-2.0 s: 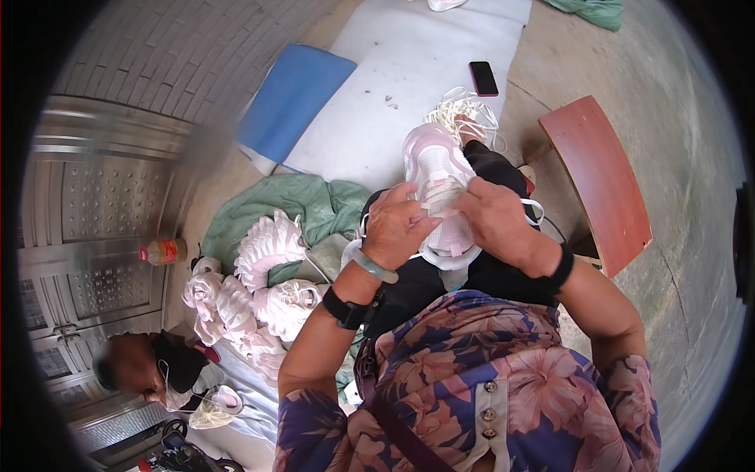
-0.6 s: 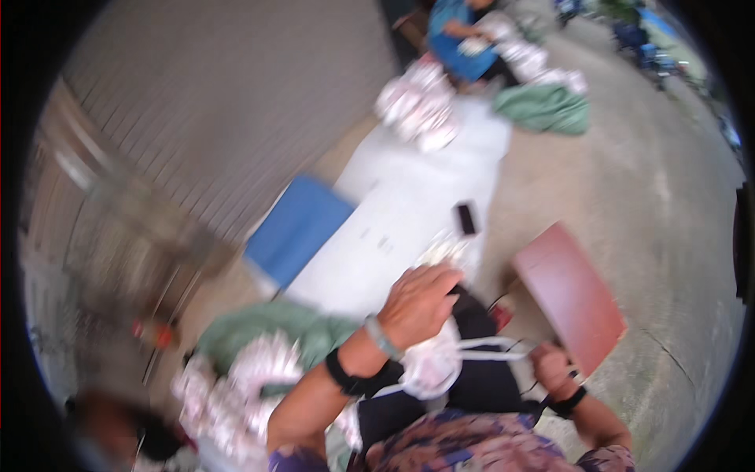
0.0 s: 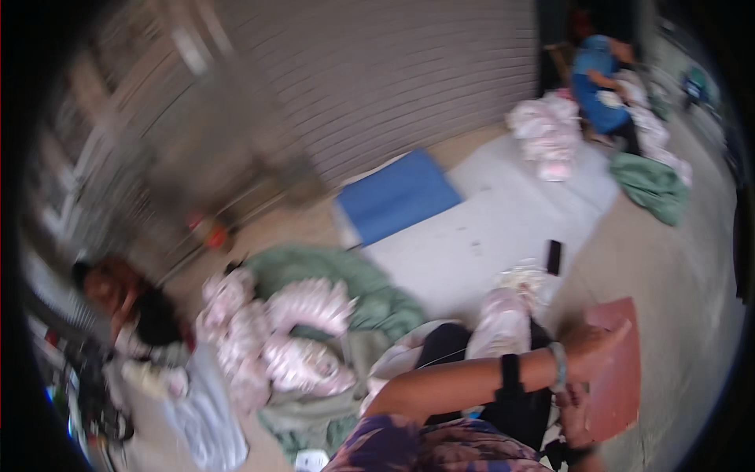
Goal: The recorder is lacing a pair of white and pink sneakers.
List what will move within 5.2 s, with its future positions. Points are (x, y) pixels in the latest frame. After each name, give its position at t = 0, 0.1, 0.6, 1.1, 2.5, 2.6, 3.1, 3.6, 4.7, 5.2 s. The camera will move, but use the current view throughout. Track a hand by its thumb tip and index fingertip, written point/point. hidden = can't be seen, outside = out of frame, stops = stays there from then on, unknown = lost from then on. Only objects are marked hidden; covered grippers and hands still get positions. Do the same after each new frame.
white and pink sneaker upper: (501, 328) (501, 328) (501, 328) (501, 328) (486, 349) stops
white shoelace: (505, 364) (505, 361) (503, 350) (503, 350) (489, 361) (491, 361) (494, 361) (494, 360) stops
left hand: (601, 357)/(621, 320) (575, 352)/(589, 312) (472, 353)/(460, 326) (465, 359)/(459, 331) (434, 358)/(434, 353) (457, 363)/(458, 355) (478, 383)/(486, 369) (473, 389)/(479, 375) (476, 374)/(480, 365) (478, 374)/(486, 361)
right hand: (559, 391)/(557, 386) (555, 394)/(558, 383) (564, 351)/(560, 350) (540, 342)/(542, 335) (531, 372)/(532, 375) (533, 374)/(534, 377) (534, 376)/(536, 375) (499, 393)/(496, 386) (498, 375)/(501, 366) (500, 374)/(502, 368)

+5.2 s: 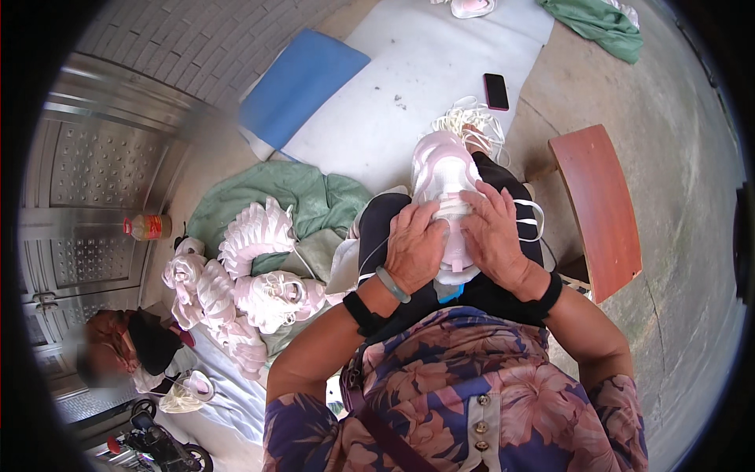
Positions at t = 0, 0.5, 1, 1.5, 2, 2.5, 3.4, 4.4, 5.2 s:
left hand: (441, 241)/(445, 222) (446, 236)/(442, 230) (414, 223)/(414, 226) (382, 238)/(376, 219) (414, 235)/(421, 224) (348, 237)/(351, 226) (304, 259)/(302, 247) (234, 250)/(231, 245) (422, 231)/(422, 244)
right hand: (469, 235)/(470, 226) (468, 236)/(468, 229) (492, 223)/(487, 209) (508, 192)/(499, 188) (473, 188)/(468, 183) (479, 216)/(465, 194) (509, 233)/(504, 222) (634, 238)/(632, 227) (504, 233)/(499, 244)

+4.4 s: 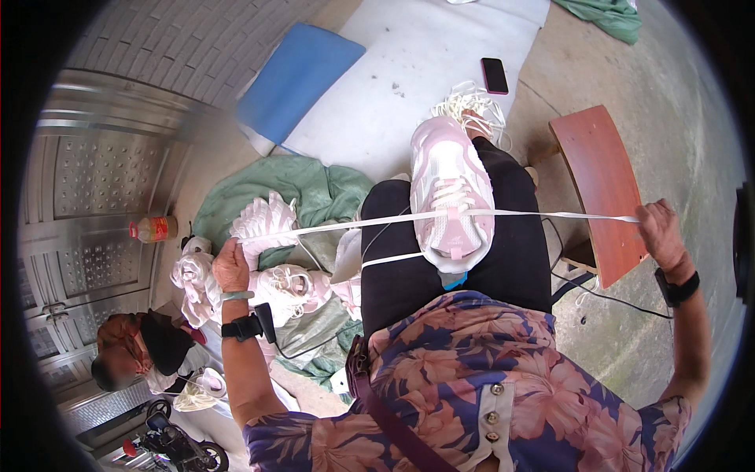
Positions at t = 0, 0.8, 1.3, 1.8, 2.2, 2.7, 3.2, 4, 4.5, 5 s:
white shoelace: (453, 208) (453, 206) (460, 206) (460, 206) (458, 204) (459, 206) (460, 204) (448, 194) stops
left hand: (239, 245)/(236, 240) (423, 219)/(423, 232) (412, 203)/(415, 212) (421, 214)/(421, 211) (420, 218)/(421, 212) (427, 209)/(428, 202) (444, 230)/(423, 214) (429, 219)/(419, 200) (436, 222)/(434, 204) (442, 223)/(436, 201)
right hand: (641, 224)/(639, 211) (506, 219)/(501, 230) (504, 214)/(499, 213) (495, 207)/(494, 208) (491, 223)/(492, 221) (495, 218)/(499, 211) (486, 244)/(500, 219) (476, 216)/(474, 194) (447, 218)/(451, 208) (459, 222)/(461, 218)

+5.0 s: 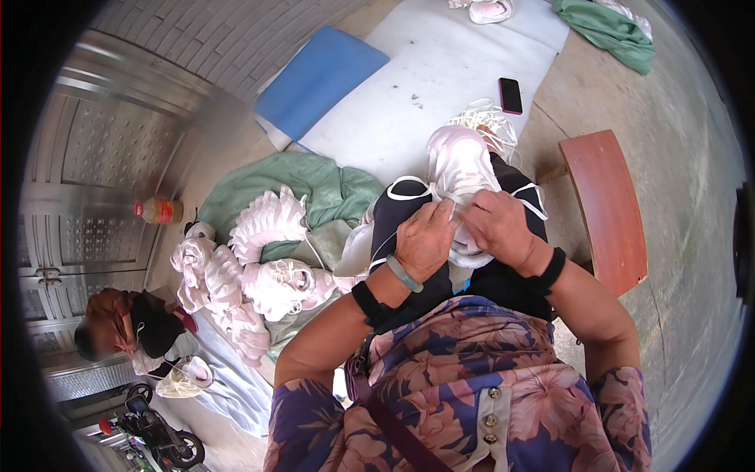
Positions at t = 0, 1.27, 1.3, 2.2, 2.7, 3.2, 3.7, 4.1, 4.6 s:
white shoelace: (462, 195) (466, 205) (466, 204) (468, 200) (484, 201) (487, 198) (467, 208) stops
left hand: (453, 224)/(449, 202) (434, 196)/(441, 188) (436, 197)/(444, 192) (447, 211)/(452, 200) (477, 223)/(478, 211) (470, 237)/(468, 237) (365, 274)/(361, 266) (442, 214)/(438, 212) (428, 199)/(426, 204)
right hand: (470, 223)/(471, 220) (509, 240)/(509, 229) (509, 238)/(509, 229) (504, 236)/(510, 223) (494, 228)/(499, 216) (497, 229)/(501, 210) (499, 227)/(510, 192) (505, 202)/(507, 196) (489, 230)/(498, 209)

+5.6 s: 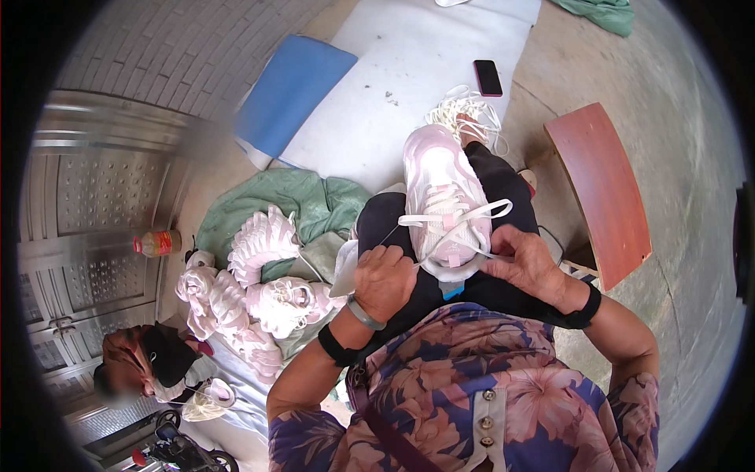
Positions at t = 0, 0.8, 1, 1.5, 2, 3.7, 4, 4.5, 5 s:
left hand: (417, 273)/(405, 272) (371, 299)/(370, 294) (376, 295)/(378, 282) (347, 278)/(348, 272) (312, 285)/(312, 277) (402, 233)/(406, 235) (410, 236)/(413, 236) (418, 235)/(420, 239) (423, 231)/(420, 240)
right hand: (482, 267)/(502, 253) (480, 255)/(499, 246) (504, 259)/(514, 259) (548, 258)/(550, 257) (580, 259)/(578, 257) (502, 218)/(502, 226) (494, 217)/(497, 228) (492, 234)/(503, 240) (448, 251)/(438, 252)

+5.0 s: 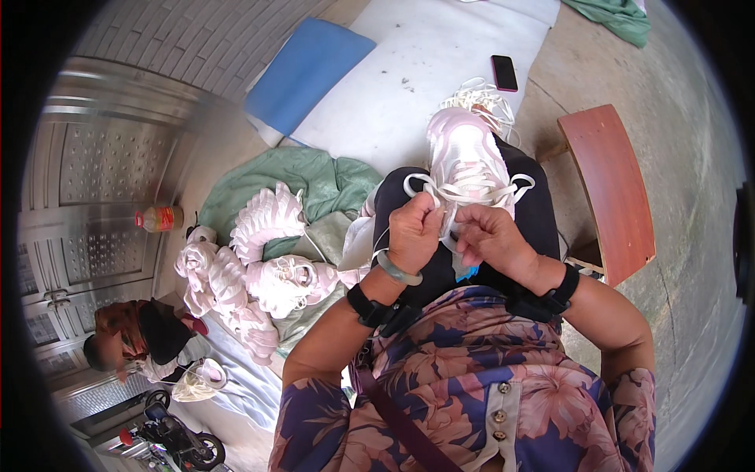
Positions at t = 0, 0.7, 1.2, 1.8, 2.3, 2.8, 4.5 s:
white and pink sneaker upper: (468, 177) (462, 176) (464, 175) (470, 177) (467, 173) (468, 177) (451, 179)
white and pink sneaker upper: (359, 241) (359, 241) (359, 241) (359, 241) (359, 241) (359, 241) (326, 190)
left hand: (439, 206)/(436, 215) (444, 200)/(438, 206) (426, 191)/(429, 188) (448, 219)/(447, 216) (485, 222)/(493, 211) (459, 237)/(455, 238) (264, 201)/(263, 189)
right hand: (464, 227)/(454, 227) (456, 207)/(447, 206) (465, 236)/(466, 242) (527, 236)/(538, 236) (504, 229)/(505, 208) (503, 226)/(516, 185) unknown

